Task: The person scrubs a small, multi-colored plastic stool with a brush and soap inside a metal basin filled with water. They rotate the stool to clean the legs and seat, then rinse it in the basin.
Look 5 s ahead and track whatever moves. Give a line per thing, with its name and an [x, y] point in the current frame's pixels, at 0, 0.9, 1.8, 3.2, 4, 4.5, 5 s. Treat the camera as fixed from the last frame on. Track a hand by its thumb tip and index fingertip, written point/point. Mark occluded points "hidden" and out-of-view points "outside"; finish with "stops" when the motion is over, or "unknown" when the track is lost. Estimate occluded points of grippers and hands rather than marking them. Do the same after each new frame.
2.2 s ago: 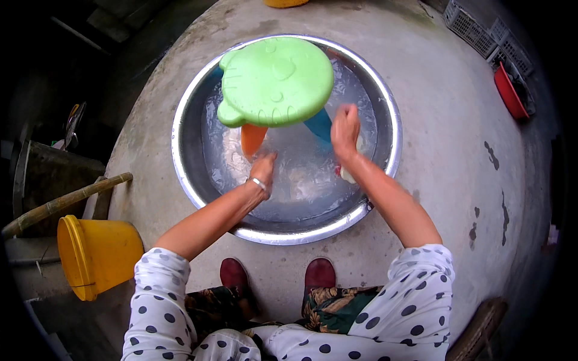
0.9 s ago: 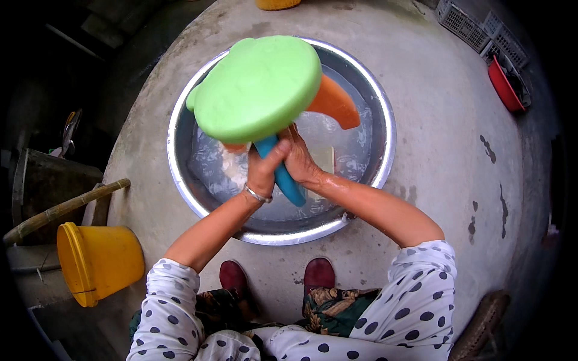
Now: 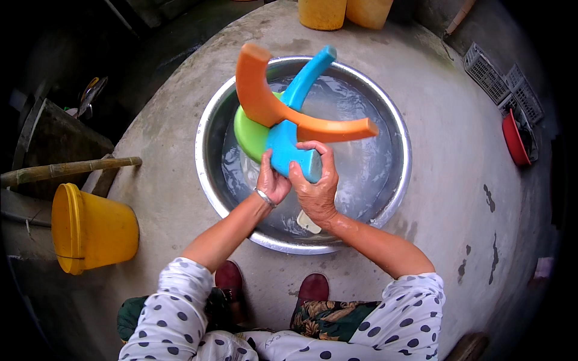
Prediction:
multi-colored plastic stool: [282, 119] [287, 117] [288, 121] [309, 127] [291, 119] [272, 117] [296, 124]
white scrub brush with red bristles: [310, 220] hidden [336, 176] [316, 122] [342, 160] [324, 170] [317, 89]
left hand: [270, 147]/[291, 147] [288, 154]/[290, 160] [288, 146]/[294, 157] [315, 164]/[310, 152] [282, 149]/[264, 161] [248, 137]/[237, 123] [291, 161]/[281, 139]
right hand: [295, 165]/[307, 146] [325, 186]/[332, 175] [340, 186]/[337, 166] [323, 139]/[323, 110] [347, 176]/[346, 153] [324, 168]/[323, 169] [323, 108]/[321, 87]

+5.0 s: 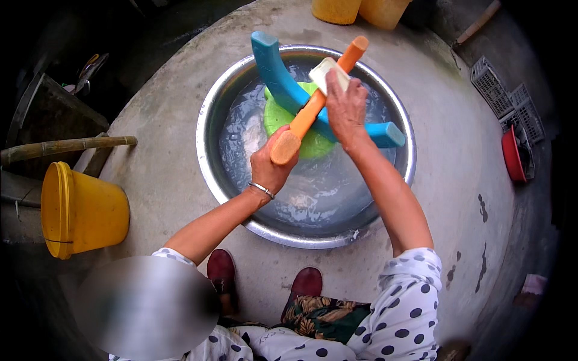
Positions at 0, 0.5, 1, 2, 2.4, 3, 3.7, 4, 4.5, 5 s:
multi-colored plastic stool: [307, 113] [313, 114] [303, 102] [281, 95] [278, 104] [290, 114] [293, 118] [310, 120] [310, 114] [308, 119]
white scrub brush with red bristles: [331, 79] [344, 69] [312, 103] [345, 128] [366, 163] [366, 163] [366, 163] [366, 163] [369, 143] [373, 113]
left hand: [297, 151]/[288, 127] [302, 149]/[294, 127] [297, 141]/[286, 121] [323, 129]/[320, 98] [245, 152]/[234, 137] [254, 153]/[260, 132] [240, 108]/[246, 96] [281, 94]/[277, 91] [269, 84]/[266, 92] [280, 89]/[268, 79]
right hand: [333, 99]/[333, 78] [338, 93]/[344, 72] [305, 128]/[316, 104] [345, 144]/[347, 122] [325, 150]/[332, 121] [316, 142]/[310, 127] [333, 103]/[334, 101] [369, 91]/[352, 102] [351, 172]/[350, 153] [369, 120]/[370, 106]

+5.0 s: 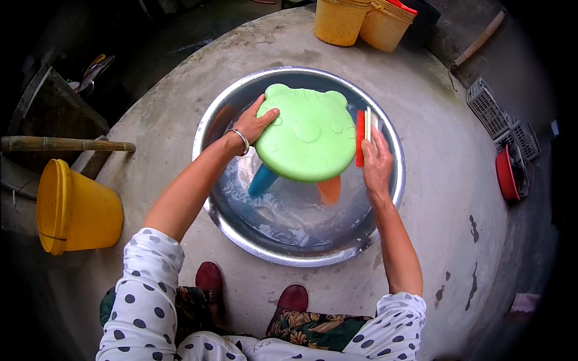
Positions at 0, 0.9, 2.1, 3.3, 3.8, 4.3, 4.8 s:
multi-colored plastic stool: [303, 140] [314, 144] [315, 143] [307, 149] [302, 137] [308, 140] [303, 139]
white scrub brush with red bristles: [365, 137] [320, 104] [347, 99] [317, 123] [363, 131] [366, 137] [307, 144]
left hand: [278, 110]/[267, 99] [280, 111]/[282, 108] [286, 115]/[284, 112] [278, 118]/[275, 115] [261, 116]/[257, 114] [269, 120]/[267, 117] [272, 123]/[275, 121]
right hand: [362, 143]/[364, 130] [315, 122]/[315, 101] [350, 118]/[353, 103] [325, 145]/[322, 123] [354, 135]/[358, 127] [359, 149]/[362, 134] [320, 160]/[313, 140]

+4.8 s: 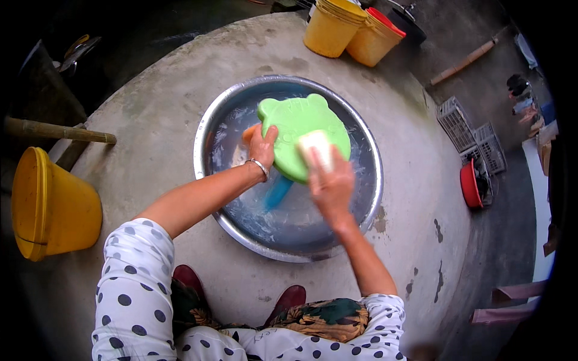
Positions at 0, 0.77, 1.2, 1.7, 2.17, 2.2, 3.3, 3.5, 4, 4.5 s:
multi-colored plastic stool: [301, 144] [301, 142] [313, 132] [301, 143] [300, 139] [302, 143] [302, 151] [310, 154] [306, 153] [302, 151]
white scrub brush with red bristles: [316, 152] [347, 173] [348, 117] [347, 163] [330, 150] [326, 153] [356, 154] [358, 127] hidden hidden
left hand: [275, 127]/[274, 124] [277, 116]/[245, 112] [302, 142]/[287, 127] [280, 125]/[272, 110] [286, 132]/[269, 111] [289, 134]/[273, 113] [295, 136]/[276, 105] [299, 137]/[284, 105] [296, 131]/[286, 100] [296, 136]/[289, 111]
right hand: [321, 166]/[317, 147] [345, 169]/[343, 167] [344, 134]/[345, 118] [344, 163]/[349, 155] [328, 164]/[333, 148] [329, 162]/[333, 145] [353, 163]/[358, 153] [350, 139]/[354, 128] [354, 157]/[356, 159] [320, 198]/[329, 182]

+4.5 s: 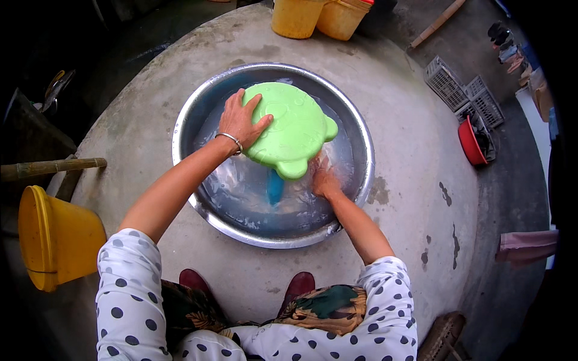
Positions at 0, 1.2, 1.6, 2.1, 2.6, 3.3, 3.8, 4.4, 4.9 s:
multi-colored plastic stool: [282, 134] [283, 133] [284, 133] [278, 131] [291, 134] [300, 129] [295, 114] [267, 112] [279, 117]
white scrub brush with red bristles: hidden [374, 203] [387, 220] [368, 283] [369, 274] [385, 262] [369, 195] [344, 195] [342, 197]
left hand: [272, 119]/[261, 96] [262, 109]/[259, 91] [257, 109]/[247, 87] [242, 112]/[231, 97] [249, 150]/[245, 137] [308, 185]/[292, 154] [282, 123]/[291, 132] [236, 125]/[269, 130] [274, 115]/[281, 127]
right hand: [315, 180]/[323, 162] [362, 215]/[381, 195] [396, 226]/[386, 209] [361, 289]/[381, 282] [358, 281]/[378, 273] [372, 265]/[392, 258] [355, 209]/[369, 193] [334, 205]/[342, 192] [330, 205]/[338, 194]

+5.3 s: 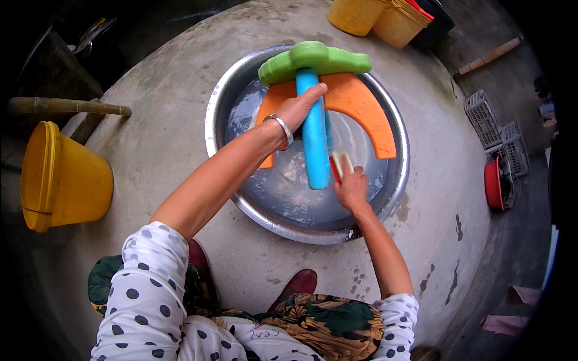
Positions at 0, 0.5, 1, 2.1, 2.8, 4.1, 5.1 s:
multi-colored plastic stool: [314, 95] [328, 95] [340, 124] [333, 118] [331, 120] [339, 134] [334, 126]
white scrub brush with red bristles: [341, 170] [355, 191] [370, 175] [366, 139] [365, 137] [357, 190] [357, 190]
green soap bar: [391, 308] [391, 308] [391, 308] [391, 308] [391, 308] [391, 308] [408, 293]
left hand: [325, 88]/[322, 109] [348, 111]/[327, 101] [355, 139]/[348, 160] [335, 140]/[335, 158] [333, 143]/[331, 159] [327, 140]/[323, 157] [333, 144]/[332, 158]
right hand: [337, 185]/[346, 162] [346, 200]/[352, 185] [371, 180]/[370, 164] [353, 159]/[367, 138] [351, 159]/[366, 137] [390, 290]/[400, 290] [405, 286]/[412, 292]

